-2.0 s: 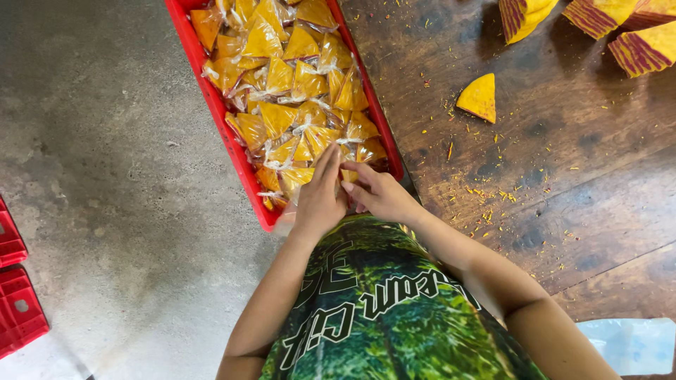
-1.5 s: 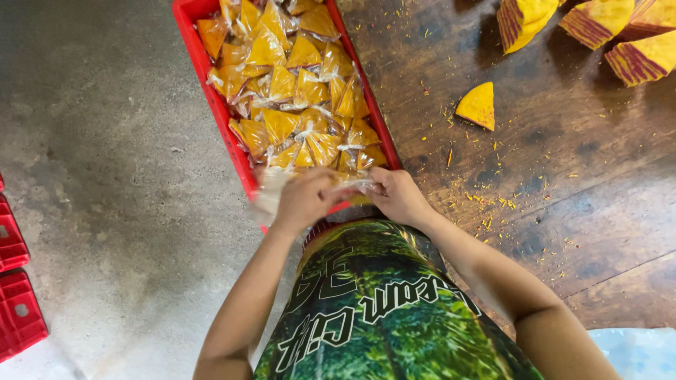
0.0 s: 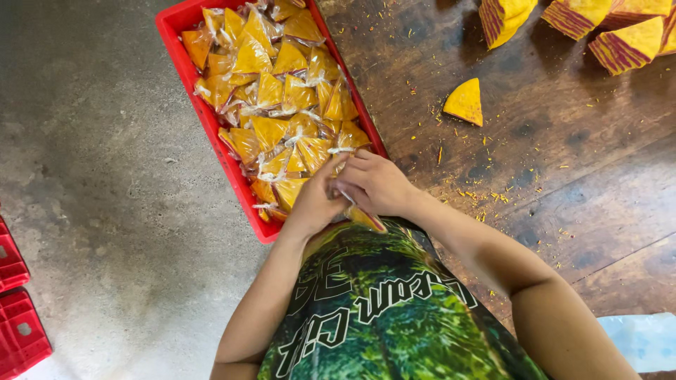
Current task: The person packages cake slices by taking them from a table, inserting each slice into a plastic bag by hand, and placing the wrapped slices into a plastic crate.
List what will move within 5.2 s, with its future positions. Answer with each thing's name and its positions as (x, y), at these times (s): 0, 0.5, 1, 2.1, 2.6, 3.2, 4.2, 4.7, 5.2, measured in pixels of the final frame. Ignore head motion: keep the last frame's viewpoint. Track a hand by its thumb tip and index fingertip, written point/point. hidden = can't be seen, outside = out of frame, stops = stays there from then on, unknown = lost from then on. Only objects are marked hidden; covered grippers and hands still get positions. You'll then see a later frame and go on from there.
yellow cake slice: (364, 218) (350, 196) (336, 173) (349, 142) stops
clear plastic bag: (360, 213) (349, 200) (339, 169) (349, 142) stops
yellow cake slice: (465, 102) (465, 102) (465, 102) (465, 102) (465, 102) (472, 85) (437, 82) (325, 170) (330, 182)
clear plastic bag: hidden hidden hidden (357, 167) (342, 169) (332, 167) (338, 172) (330, 174) (341, 174)
bunch of clear plastic bags: (334, 225) (332, 223) (330, 221) hidden (278, 214) hidden hidden (279, 223) (261, 207)
left hand: (355, 201)/(354, 164) (360, 204)/(353, 193) (325, 168)/(324, 158) (350, 181)/(334, 185) (330, 180)/(336, 169) (314, 181)/(316, 154) (324, 185)/(326, 156) (326, 185)/(307, 151) (335, 188)/(315, 161)
right hand: (343, 190)/(344, 186) (354, 195)/(356, 191) (345, 175)/(342, 160) (370, 168)/(372, 154) (375, 180)/(375, 166) (457, 100)/(497, 89) (447, 99)/(464, 82) (344, 188)/(332, 167) (353, 183)/(361, 176)

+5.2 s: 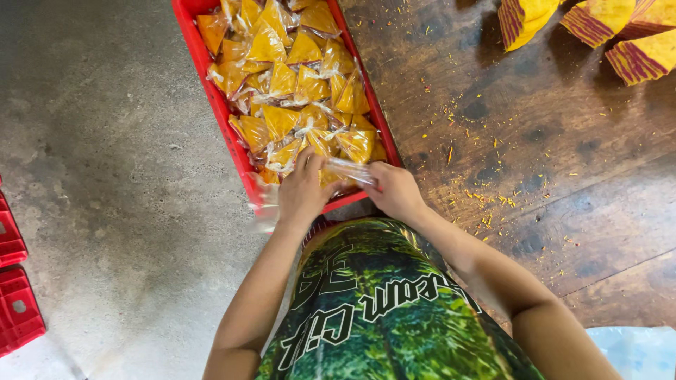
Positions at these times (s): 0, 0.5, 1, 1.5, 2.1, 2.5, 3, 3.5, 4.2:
yellow cake slice: (338, 182) (375, 213) (355, 134) (351, 159) (348, 188) (345, 206) (338, 77) stops
clear plastic bag: (348, 173) (369, 202) (354, 145) (337, 195) (343, 194) (345, 201) (337, 77) stops
bunch of clear plastic bags: (266, 204) (305, 231) (322, 219) (307, 213) (288, 205) (273, 200) (337, 213) (332, 225) hidden
clear plastic bag: hidden hidden hidden hidden hidden hidden hidden (372, 196) (368, 167)
left hand: (341, 188)/(321, 160) (359, 226)/(359, 212) (344, 186)/(349, 193) (359, 195)/(363, 184) (361, 202)/(353, 192) (332, 182)/(330, 177) (330, 176)/(322, 163) (353, 200)/(352, 194) (354, 186)/(359, 180)
right hand: (360, 183)/(368, 177) (367, 183)/(356, 168) (377, 181)/(370, 185) (355, 199)/(350, 195) (352, 189)/(357, 186) (350, 170)/(345, 177) (338, 182)/(346, 184) (375, 172)/(375, 167) (381, 159)/(377, 145)

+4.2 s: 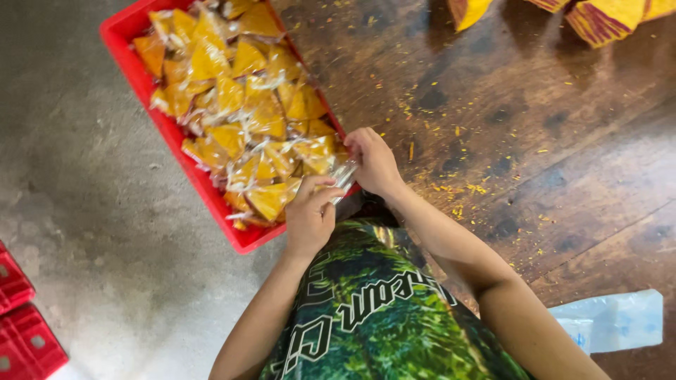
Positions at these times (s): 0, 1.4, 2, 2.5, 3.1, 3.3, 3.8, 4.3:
stack of yellow cake slices: hidden (619, 32) (518, 102) (467, 106) (474, 110) (475, 121) stops
yellow cake slice: hidden hidden hidden hidden (477, 104) (481, 106) (465, 94) (322, 187)
clear plastic bag: (340, 177) (116, 338) (178, 245) (252, 194) (309, 184) (316, 182) (324, 175) (319, 182)
left hand: (326, 201)/(330, 195) (116, 325)/(96, 305) (163, 249)/(155, 240) (235, 206)/(232, 185) (292, 195)/(293, 175) (299, 192)/(301, 171) (310, 186)/(308, 162) (309, 189)/(299, 161)
right hand: (355, 164)/(349, 150) (636, 8)/(656, 11) (534, 55)/(544, 77) (479, 78)/(502, 77) (474, 109)/(492, 89) (504, 100)/(510, 86) (479, 97)/(476, 88) (323, 198)/(315, 180)

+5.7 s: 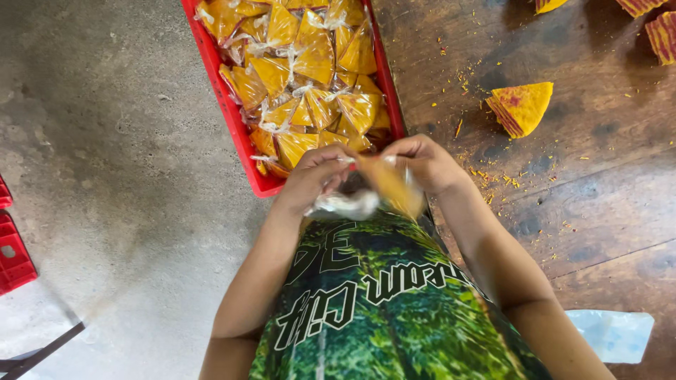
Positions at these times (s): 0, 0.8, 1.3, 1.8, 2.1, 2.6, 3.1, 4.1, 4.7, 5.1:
bunch of clear plastic bags: (346, 205) (288, 182) (283, 204) (335, 195) (314, 209) (301, 206) (289, 204) hidden (294, 198) (315, 193)
yellow cake slice: (391, 185) (369, 194) (356, 199) (308, 72) stops
clear plastic bag: (389, 183) (355, 173) (355, 194) (308, 72) stops
yellow cake slice: (524, 103) (524, 103) (524, 103) (524, 103) (524, 103) (524, 103) (524, 103) (478, 87) (357, 150) (358, 181)
clear plastic bag: hidden hidden hidden hidden (369, 175) (361, 161) (371, 165) (373, 160) (356, 150) (359, 167)
left hand: (345, 164)/(349, 173) (347, 171)/(351, 159) (348, 173)/(343, 170) (333, 151)/(320, 130) (335, 170)/(334, 152) (368, 168)/(351, 169) (349, 175)/(361, 158) (356, 166)/(360, 136) (345, 163)/(348, 127) (351, 178)/(338, 141)
right hand: (391, 156)/(381, 153) (356, 156)/(351, 158) (351, 161)/(341, 158) (337, 160)/(345, 165) (390, 133)/(385, 133) (361, 172)/(356, 164) (393, 152)/(393, 133) (491, 99)/(484, 101) (363, 162)/(369, 158) (373, 170)/(387, 169)

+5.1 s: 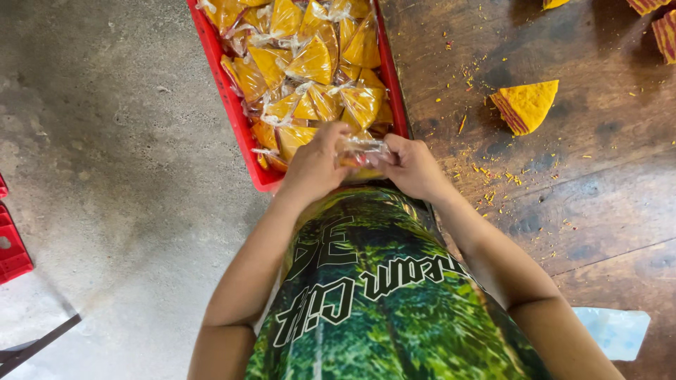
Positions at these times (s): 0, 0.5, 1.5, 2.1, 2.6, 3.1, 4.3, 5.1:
bunch of clear plastic bags: (318, 181) (348, 173) hidden hidden (310, 181) (309, 197) hidden hidden
yellow cake slice: (362, 169) (375, 52) (353, 174) (358, 182) (292, 1) hidden hidden hidden
clear plastic bag: (363, 155) (372, 74) (352, 165) (356, 179) (293, 3) hidden hidden hidden
yellow cake slice: (530, 101) (530, 101) (530, 101) (530, 101) (530, 101) (530, 101) (530, 101) (554, 105)
left hand: (355, 167)/(342, 129) (354, 150)/(356, 138) (349, 157)/(346, 108) (351, 163)/(342, 159) (294, 127)/(297, 132) (334, 155)/(333, 140) (340, 144)/(335, 146) (332, 156)/(338, 126)
right hand: (376, 160)/(391, 159) (390, 136)/(381, 136) (350, 143)/(353, 142) (352, 155)/(348, 159) (336, 121)/(336, 114) (389, 116)/(393, 121) (368, 146)/(374, 130) (552, 102)/(570, 94)

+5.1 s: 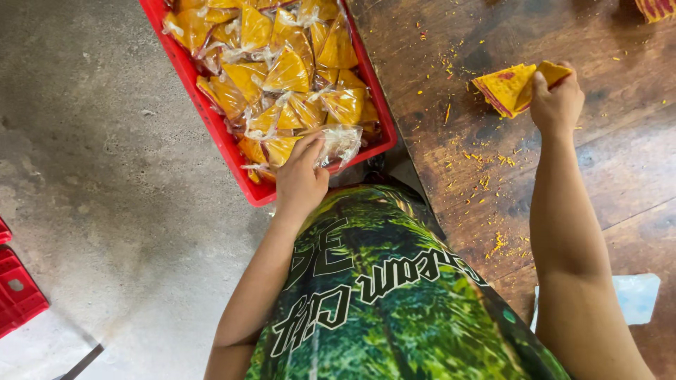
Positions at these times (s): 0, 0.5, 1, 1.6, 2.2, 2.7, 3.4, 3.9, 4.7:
bunch of clear plastic bags: hidden hidden hidden (246, 188) (344, 185) (318, 196) (283, 210) (260, 203) (333, 192)
yellow cake slice: (541, 81) (432, 95) (327, 159) (328, 130) (330, 102) (333, 207) (344, 204) (349, 202) (287, 33)
clear plastic bag: (340, 146) (352, 141) (327, 141) (344, 156) (337, 111) (335, 198) (336, 166) (349, 197) (284, 32)
left hand: (319, 167)/(321, 136) (334, 161)/(338, 126) (311, 152)/(303, 125) (326, 164)/(313, 146) (340, 170)/(343, 160) (327, 171)/(327, 181) (333, 171)/(332, 160) (333, 170)/(330, 170) (333, 142)/(315, 128)
right hand: (538, 77)/(556, 65) (443, 99)/(432, 84) (339, 163)/(336, 146) (366, 163)/(378, 162) (380, 152)/(369, 152) (363, 170)/(357, 172) (340, 168)/(335, 161) (347, 157)/(337, 158) (349, 133)/(356, 139)

